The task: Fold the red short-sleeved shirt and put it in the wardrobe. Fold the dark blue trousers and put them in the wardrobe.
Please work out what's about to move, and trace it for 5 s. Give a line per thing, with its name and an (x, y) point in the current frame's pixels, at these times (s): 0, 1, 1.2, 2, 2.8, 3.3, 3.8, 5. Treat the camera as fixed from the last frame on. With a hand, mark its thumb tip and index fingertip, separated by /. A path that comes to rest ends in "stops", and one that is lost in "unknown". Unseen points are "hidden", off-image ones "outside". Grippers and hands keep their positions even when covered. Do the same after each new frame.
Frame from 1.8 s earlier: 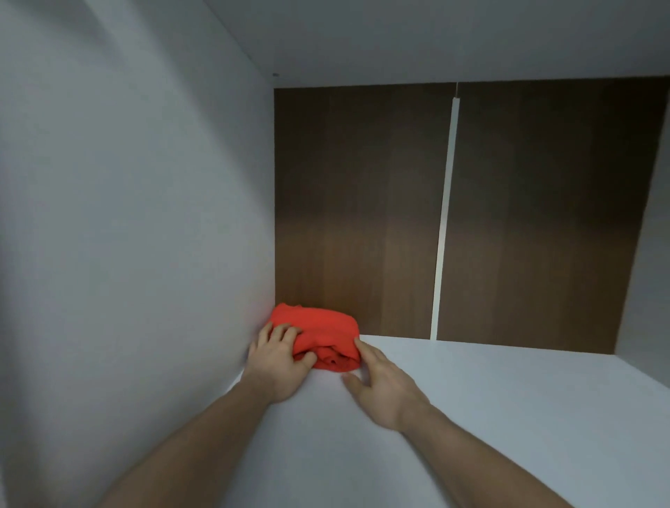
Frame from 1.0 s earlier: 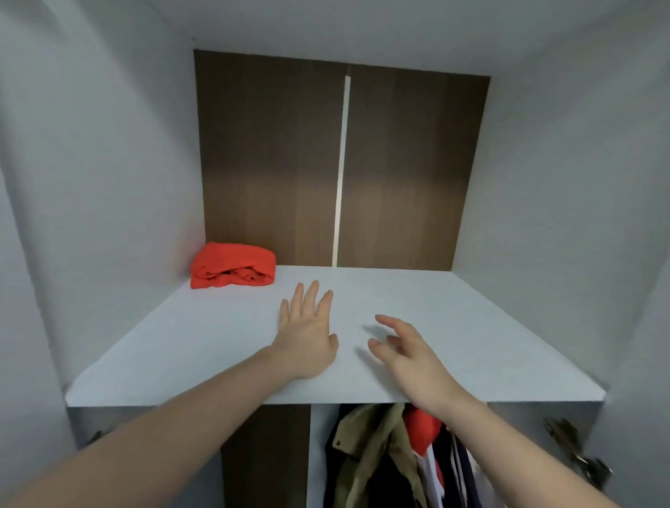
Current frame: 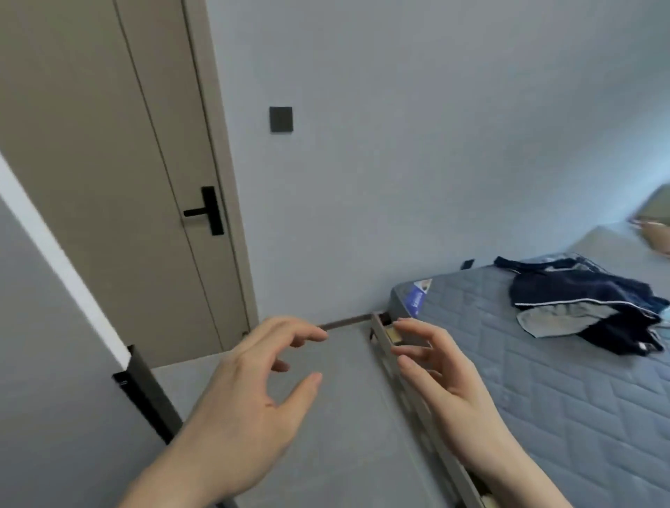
dark blue trousers with white stripes: (581, 290) (581, 290) (581, 290) (581, 290) (581, 290) (581, 290) (581, 290) (540, 235)
left hand: (316, 374)/(323, 338) (481, 257)/(501, 244) (478, 245)/(493, 235) (472, 221)/(481, 218) (474, 222)/(482, 223) (482, 245)/(487, 248) (464, 288)/(477, 284) (485, 232)/(501, 227)
right hand: (396, 363)/(392, 330) (546, 267)/(549, 251) (534, 256)/(537, 243) (512, 232)/(517, 227) (507, 233)/(514, 233) (513, 260)/(521, 262) (506, 291)/(516, 293) (486, 204)/(485, 201)

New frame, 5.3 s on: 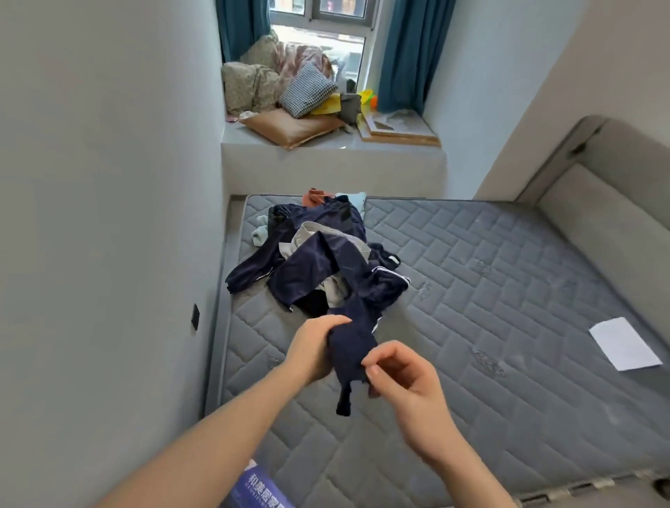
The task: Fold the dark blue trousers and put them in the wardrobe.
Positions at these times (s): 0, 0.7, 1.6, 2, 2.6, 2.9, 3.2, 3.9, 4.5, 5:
dark blue trousers with white stripes: (351, 299) (401, 267) (381, 320) (348, 325) (317, 444) (327, 427) (323, 412) (375, 464) (377, 482) (398, 477)
left hand: (340, 341)/(351, 328) (482, 183)/(517, 188) (464, 394)/(397, 370) (310, 394)/(314, 402) (369, 373)/(381, 400) (368, 360)/(372, 369) (353, 353)/(361, 354) outside/(348, 470) (369, 479)/(377, 474) (372, 490)/(380, 468)
right hand: (367, 368)/(364, 370) (426, 347)/(420, 350) (440, 260)/(425, 273) (461, 264)/(446, 267) outside/(372, 501) outside/(364, 486) (357, 499)/(370, 427) (398, 452)/(394, 461) (457, 488)/(466, 497) (497, 460)/(502, 464)

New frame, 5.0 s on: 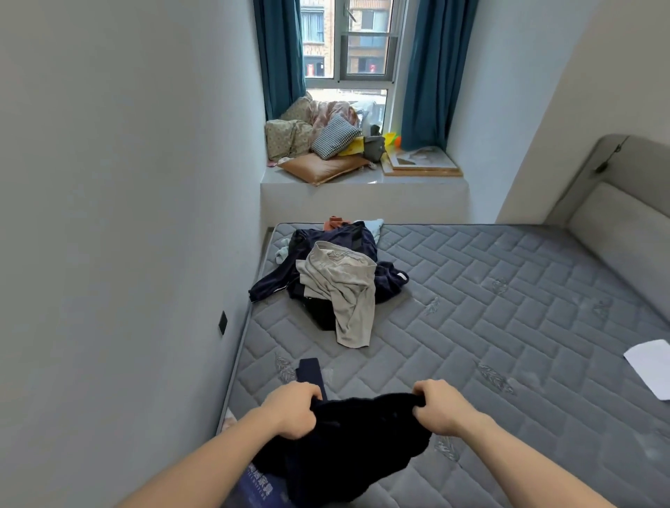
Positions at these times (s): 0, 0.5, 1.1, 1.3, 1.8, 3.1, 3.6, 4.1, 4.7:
dark blue trousers with white stripes: (354, 440) (394, 255) (469, 85) (466, 128) (453, 290) (429, 280) (499, 86) (451, 329) (426, 429)
left hand: (304, 414)/(319, 407) (346, 191)/(352, 186) outside (432, 40)/(433, 35) (418, 292)/(400, 293) (400, 213)/(398, 213) outside (423, 362)/(424, 362) outside/(410, 506)
right hand: (420, 408)/(422, 411) (462, 184)/(452, 182) outside (547, 50)/(528, 47) (507, 294)/(514, 297) (493, 229)/(487, 231) (636, 34)/(613, 16) (520, 369)/(510, 362) outside

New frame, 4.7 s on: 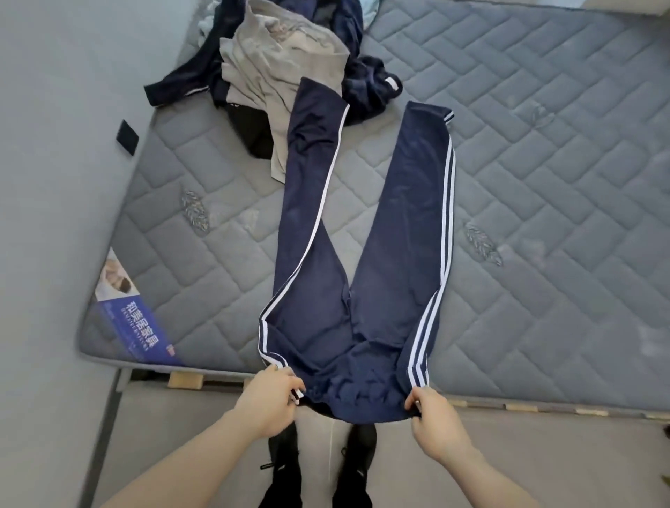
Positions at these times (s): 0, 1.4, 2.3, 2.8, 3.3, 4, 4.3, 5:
dark blue trousers with white stripes: (354, 304) (396, 289) (385, 261) (410, 254) (413, 225) (414, 221) (417, 210) (417, 206)
left hand: (287, 397)/(305, 388) (365, 299)/(356, 289) (338, 265)/(333, 254) (374, 258)/(367, 233) (356, 231)/(328, 195) (365, 227)/(329, 187) (384, 212)/(328, 190) (383, 214)/(329, 191)
right hand: (426, 421)/(407, 411) (420, 364)/(425, 358) (383, 272)/(384, 270) (455, 276)/(453, 278) (385, 223)/(390, 201) (450, 202)/(459, 201) (434, 164)/(448, 152) (423, 160)/(444, 150)

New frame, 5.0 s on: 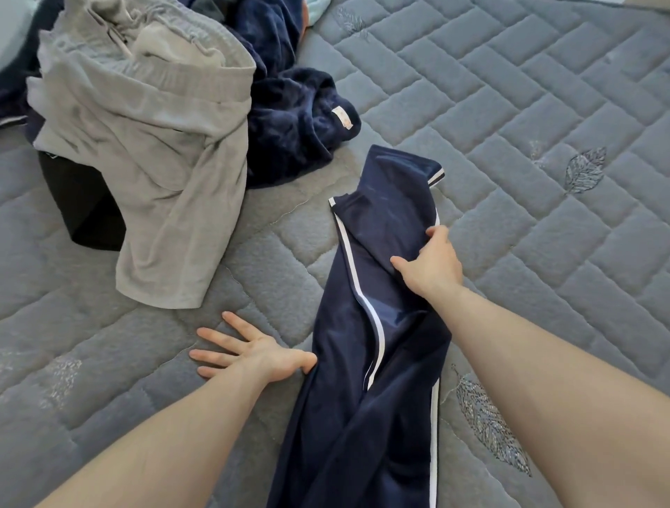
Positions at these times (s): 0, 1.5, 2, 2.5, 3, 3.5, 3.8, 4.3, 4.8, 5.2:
dark blue trousers with white stripes: (379, 335) (377, 348) (366, 354) (375, 372) (372, 378) (378, 370) (376, 383) (373, 422) (363, 453) (349, 479)
left hand: (314, 366)/(219, 318) (316, 364)/(221, 316) (310, 370)/(222, 315) (312, 365)/(227, 317) (357, 344)/(353, 352) (340, 322)/(317, 320) (341, 481)/(327, 486) (304, 455)/(298, 459) outside outside
right hand: (391, 256)/(427, 235) (353, 308)/(364, 328) (359, 362)/(381, 357) (397, 374)/(415, 369) (394, 332)/(408, 343) (441, 360)/(455, 358) (367, 480)/(395, 490) (429, 498)/(440, 504) outside outside

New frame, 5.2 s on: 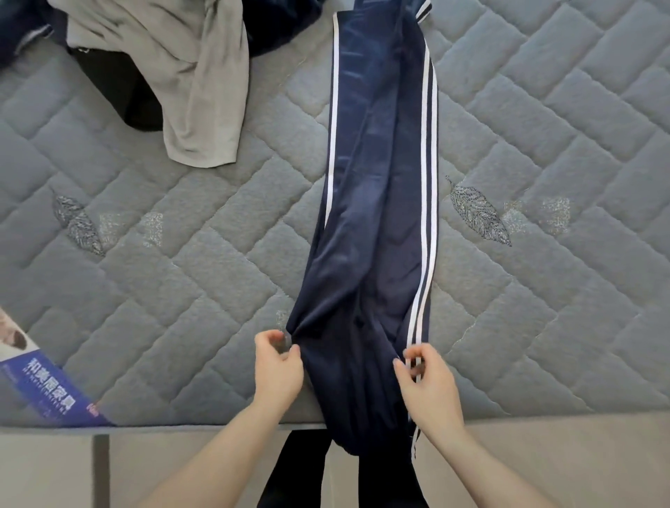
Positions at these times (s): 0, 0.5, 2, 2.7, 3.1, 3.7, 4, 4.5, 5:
dark blue trousers with white stripes: (368, 251) (377, 258) (377, 238) (380, 227) (379, 227) (390, 184) (382, 184) (378, 186) (376, 149)
left hand: (297, 344)/(286, 334) (341, 346)/(330, 351) (342, 275)/(333, 284) (347, 230)/(345, 247) (330, 259)/(325, 257) (395, 109)/(390, 111) (347, 154)/(345, 156) (336, 162)/(280, 110) (336, 169)/(265, 103)
right hand: (396, 364)/(405, 364) (433, 359)/(437, 371) (403, 291)/(412, 290) (442, 216)/(444, 246) (422, 224)/(434, 217) (477, 106)/(478, 113) (415, 171)/(419, 158) (408, 135)/(418, 143) (386, 92)/(379, 98)

